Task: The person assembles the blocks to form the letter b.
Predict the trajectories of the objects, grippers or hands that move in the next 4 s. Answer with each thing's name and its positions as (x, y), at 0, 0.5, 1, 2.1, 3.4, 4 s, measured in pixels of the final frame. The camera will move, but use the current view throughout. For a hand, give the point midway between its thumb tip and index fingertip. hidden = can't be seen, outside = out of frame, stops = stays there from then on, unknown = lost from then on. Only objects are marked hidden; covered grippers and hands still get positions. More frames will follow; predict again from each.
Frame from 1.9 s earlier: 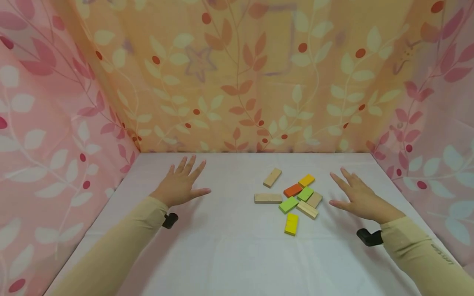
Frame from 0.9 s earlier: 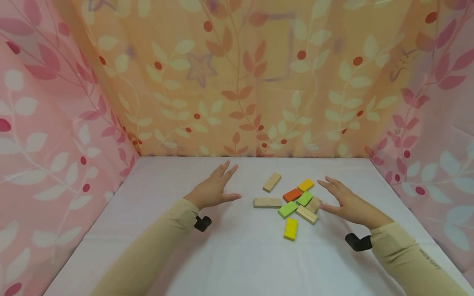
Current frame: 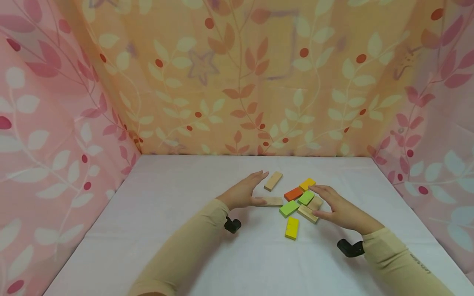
light green block: (289, 208) (289, 208) (289, 208) (290, 207) (287, 211) (272, 207)
left hand: (267, 188) (280, 195) (291, 204) (295, 210) (290, 214) (273, 209)
right hand: (310, 202) (305, 207) (303, 213) (302, 217) stops

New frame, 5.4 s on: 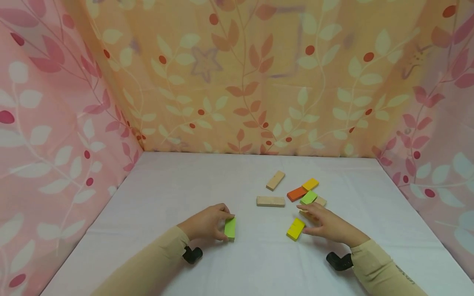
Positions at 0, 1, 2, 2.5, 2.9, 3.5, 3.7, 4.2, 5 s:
light green block: (230, 229) (230, 240) stops
yellow block: (295, 229) (295, 229) (296, 229) (296, 229) (295, 228) (295, 226) (292, 224) (275, 216) (239, 215)
left hand: (230, 230) (231, 242) (231, 242) (228, 228) (227, 223) (228, 215) (229, 214) (228, 213) (224, 212)
right hand: (299, 220) (298, 224) (298, 229) (296, 230) (295, 233) (295, 230) (292, 227) (274, 219) (238, 218)

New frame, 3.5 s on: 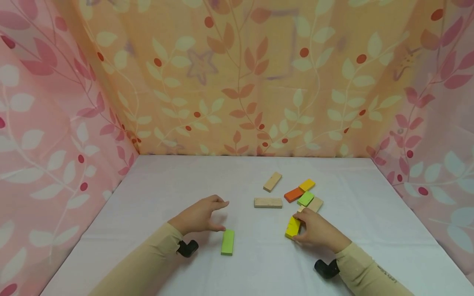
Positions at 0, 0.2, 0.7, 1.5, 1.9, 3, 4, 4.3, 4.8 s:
yellow block: (293, 227) (290, 225) (272, 217) (236, 217) (229, 219) (229, 221) stops
left hand: (226, 218) (227, 216) (226, 215) (221, 215) (219, 215) (219, 213) (229, 204) (237, 199) (253, 195)
right hand: (293, 231) (290, 228) (272, 221) (236, 219) (228, 221) (228, 223) (241, 208) (252, 202) (269, 195)

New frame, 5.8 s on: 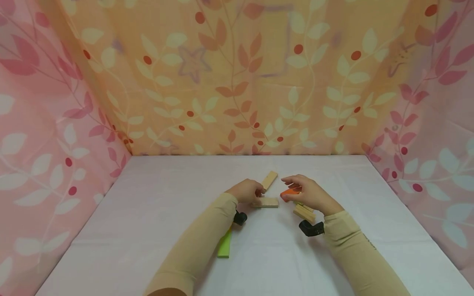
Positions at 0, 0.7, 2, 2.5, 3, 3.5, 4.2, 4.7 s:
plain wooden block: (266, 202) (267, 202) (267, 207) (267, 197) (257, 187) (245, 181) (228, 188) (227, 195)
left hand: (262, 201) (261, 204) (263, 205) (262, 196) (254, 186) (242, 182) (225, 189) (225, 196)

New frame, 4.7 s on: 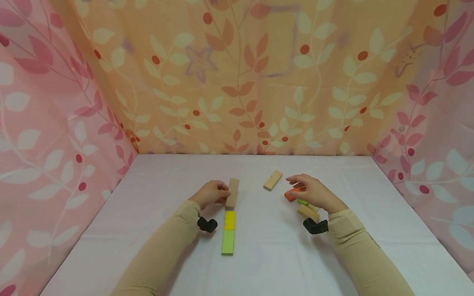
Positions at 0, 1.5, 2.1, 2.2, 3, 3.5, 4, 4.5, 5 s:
left hand: (229, 194) (228, 200) (227, 201) (227, 201) (227, 203) (227, 205) (226, 204) (223, 197) (220, 194)
right hand: (287, 188) (289, 189) (289, 189) (289, 189) (289, 187) (287, 179) (287, 174) (284, 174) (280, 177)

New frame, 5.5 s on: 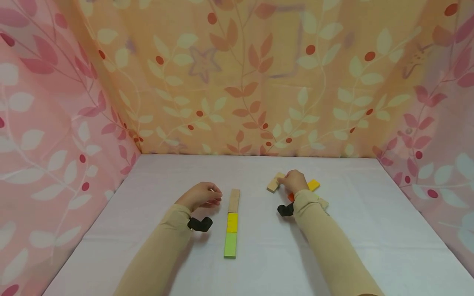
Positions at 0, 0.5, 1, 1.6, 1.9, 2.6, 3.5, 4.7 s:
plain wooden block: (276, 182) (275, 182) (275, 181) (275, 181) (274, 181) (269, 181) (247, 169) (239, 175)
left hand: (220, 197) (218, 197) (219, 195) (220, 194) (221, 194) (217, 192) (211, 193) (208, 194)
right hand: (281, 182) (276, 181) (277, 181) (277, 182) (276, 183) (271, 180) (250, 169) (241, 175)

